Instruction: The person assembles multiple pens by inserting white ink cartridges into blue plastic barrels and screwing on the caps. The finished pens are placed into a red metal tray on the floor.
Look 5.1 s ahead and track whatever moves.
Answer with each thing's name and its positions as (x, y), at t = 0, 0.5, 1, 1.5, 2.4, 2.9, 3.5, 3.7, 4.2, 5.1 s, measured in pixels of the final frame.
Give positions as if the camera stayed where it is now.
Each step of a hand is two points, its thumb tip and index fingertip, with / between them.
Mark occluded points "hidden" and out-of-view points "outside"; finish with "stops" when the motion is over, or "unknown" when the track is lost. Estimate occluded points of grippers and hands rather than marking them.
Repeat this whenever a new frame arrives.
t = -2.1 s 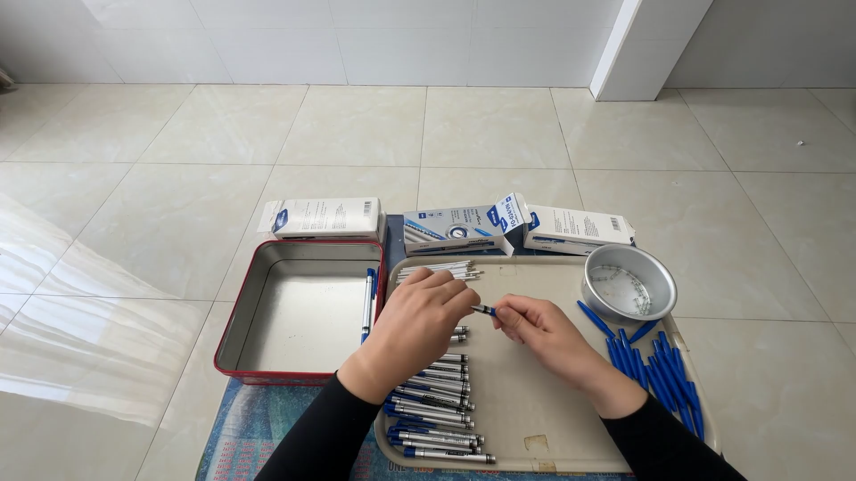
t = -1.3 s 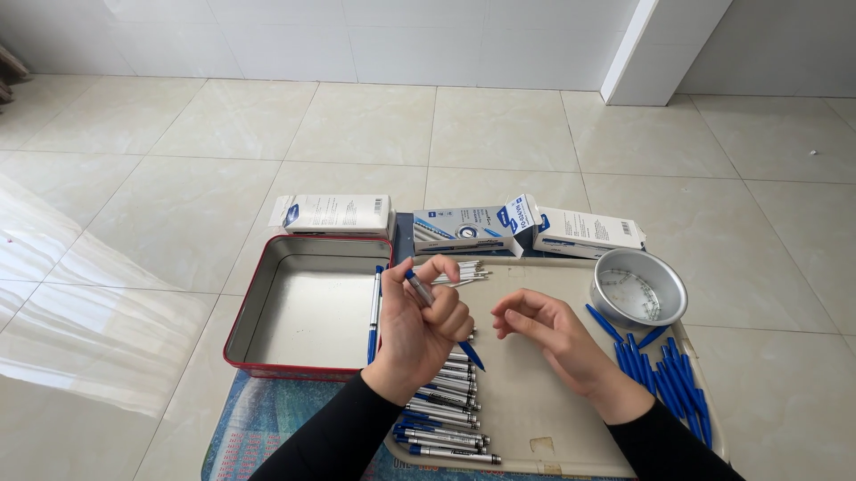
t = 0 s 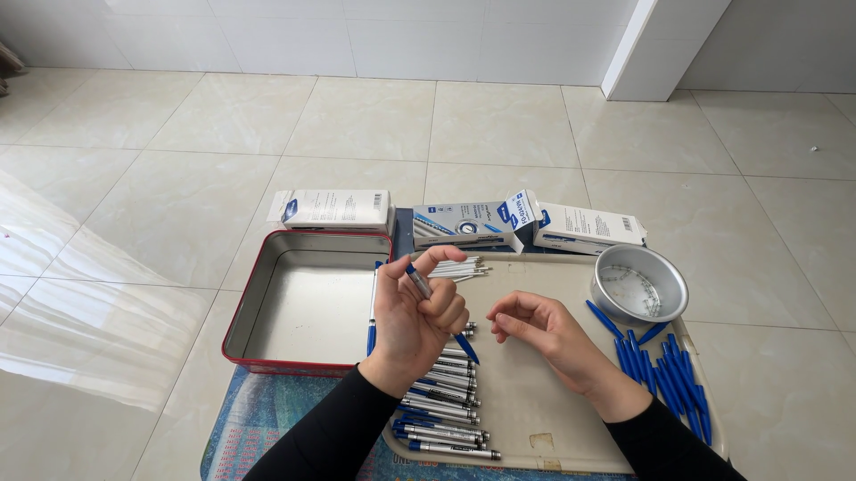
blue and white pen: (440, 313) (438, 313) (335, 271) (339, 286) (365, 316) (363, 307) stops
white ink cartridge: hidden hidden (445, 283) (445, 283) (445, 283) (445, 283) (454, 271) (457, 268) (461, 259) (565, 313)
left hand: (410, 257)/(461, 259) (405, 252)/(454, 258) (325, 215)/(351, 222) (350, 239)/(350, 228) (362, 293)/(356, 271) (424, 293)/(429, 277) (423, 292)/(428, 282) (427, 288)/(432, 282) (424, 287)/(439, 270) (522, 340)/(543, 308)
right hand: (496, 320)/(487, 322) (495, 319)/(486, 321) (495, 320)/(488, 322) (494, 321)/(485, 324) (495, 319)/(485, 320) (550, 281)/(540, 277) (626, 268)/(608, 269) (631, 270)/(614, 264) (624, 253)/(620, 243) (560, 283)/(549, 277)

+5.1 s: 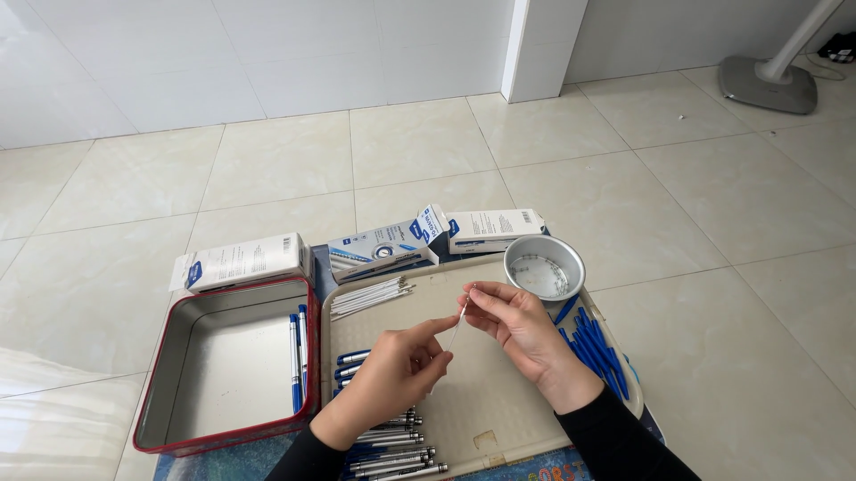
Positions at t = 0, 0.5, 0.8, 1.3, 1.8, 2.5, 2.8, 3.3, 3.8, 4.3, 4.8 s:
white ink cartridge: (451, 335) (455, 326) (466, 318) (444, 317) (426, 334) (416, 340) (410, 333) (401, 344) (415, 345) stops
small metal spring: (467, 298) (457, 312) (456, 303) (459, 301) (462, 298) (441, 319) (436, 310) (442, 319) (456, 338) (451, 336) hidden
blue pen barrel: hidden hidden hidden hidden hidden hidden hidden (521, 352) (492, 345) (485, 341) (466, 335)
left hand: (447, 359)/(461, 323) (445, 352)/(457, 319) (443, 347)/(450, 327) (426, 329)/(415, 328) (341, 323)/(353, 327) (437, 354)/(435, 333) (429, 344)/(431, 330) (426, 339)/(429, 329) (414, 339)/(429, 332) (414, 345)/(426, 329) (410, 344)/(424, 327)
right hand: (473, 294)/(464, 290) (461, 305)/(455, 303) (453, 310)/(450, 311) (437, 321)/(438, 323) (452, 312)/(449, 319) (430, 338)/(430, 346) (490, 345)/(496, 347) (521, 360)/(528, 358) (498, 359)/(496, 346) (489, 350)/(488, 343) (468, 343)/(463, 332)

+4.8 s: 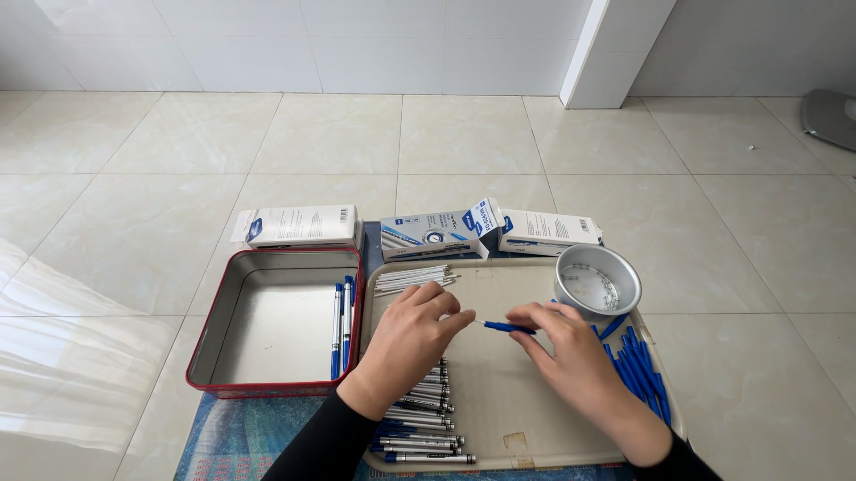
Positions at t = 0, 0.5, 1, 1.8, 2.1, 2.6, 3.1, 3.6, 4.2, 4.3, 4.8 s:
white ink cartridge: (479, 322) (486, 279) (465, 299) (465, 308) hidden hidden hidden hidden hidden hidden hidden
blue pen barrel: (510, 327) (493, 305) (497, 309) (493, 311) (491, 311) (485, 313) (499, 314) (481, 331) (486, 318) (488, 317) (481, 325)
white pen cap with blue clip: (422, 333) (422, 333) (445, 319) (445, 307) (448, 308) (453, 316) (446, 316) (455, 334) (452, 319) (444, 320) (455, 323)
left hand: (453, 326)/(470, 312) (431, 299)/(439, 295) (439, 321)/(440, 316) (442, 312)/(446, 304) (450, 314)/(449, 308) (456, 318)/(458, 319) (457, 318)/(461, 313) (460, 320)/(457, 332) (456, 322)/(461, 317) (454, 324)/(460, 311) (450, 326)/(461, 319)
right hand: (511, 335)/(507, 324) (489, 316)/(480, 302) (496, 313)/(484, 303) (495, 314)/(481, 303) (492, 313)/(476, 302) (488, 314)/(474, 304) (484, 316)/(479, 313) (471, 319)/(464, 345) (472, 326)/(468, 313) (477, 324)/(468, 313) (478, 320)/(463, 327)

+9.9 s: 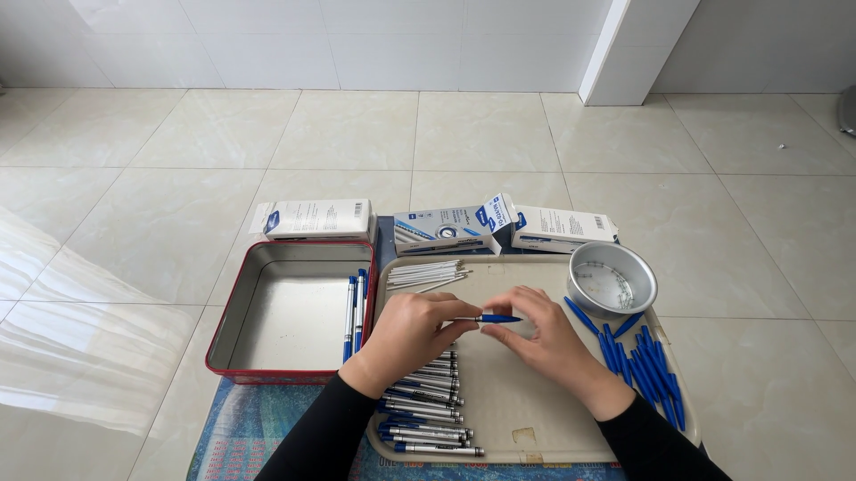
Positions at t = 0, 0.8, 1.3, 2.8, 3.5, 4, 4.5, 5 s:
blue pen barrel: (502, 318) (491, 322) (463, 347) (358, 283) hidden hidden (343, 349) (343, 349)
white pen cap with blue clip: (461, 318) (478, 321) (415, 295) (295, 245) (323, 255) (334, 280) (343, 303) (343, 303)
left hand: (470, 321)/(475, 319) (485, 327)/(466, 328) (391, 260)/(438, 285) (255, 240)/(308, 221) (318, 287)/(318, 243) (353, 269)/(350, 256) (407, 305)/(414, 287) (413, 293)/(419, 289)
right hand: (484, 327)/(478, 314) (492, 321)/(491, 344) (485, 326)/(468, 318) (493, 312)/(475, 311) (488, 319)/(473, 319) (491, 315)/(480, 307) (632, 318)/(629, 313) (609, 276)/(606, 274)

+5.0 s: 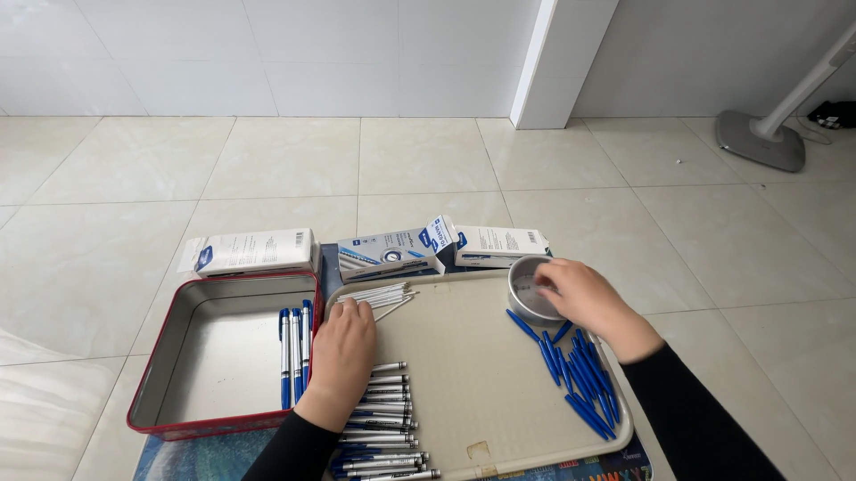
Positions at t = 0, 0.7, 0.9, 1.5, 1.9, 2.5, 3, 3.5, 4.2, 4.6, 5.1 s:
white ink cartridge: (392, 310) (371, 321) (356, 308) (406, 332) (407, 333) (404, 335) (394, 333) (371, 334) (362, 314) (376, 307) (396, 309)
small metal spring: hidden hidden hidden (486, 322) (480, 323) (475, 321) (473, 315) (463, 313) (442, 302) (441, 301) hidden
left hand: (356, 326)/(362, 322) (359, 327)/(363, 320) (363, 320)/(380, 299) (407, 342)/(427, 320) (409, 347)/(428, 320) (408, 338)/(416, 335) (413, 335)/(414, 332) (407, 328)/(407, 329) (375, 316)/(391, 308) stops
right hand: (539, 293)/(537, 290) (534, 290)/(524, 283) (534, 279)/(525, 274) (490, 326)/(483, 319) (487, 331)/(479, 322) (480, 333)/(477, 311) (511, 348)/(521, 345) (471, 328)/(454, 332) (459, 306)/(471, 300) (462, 304)/(468, 303) (460, 311)/(462, 304)

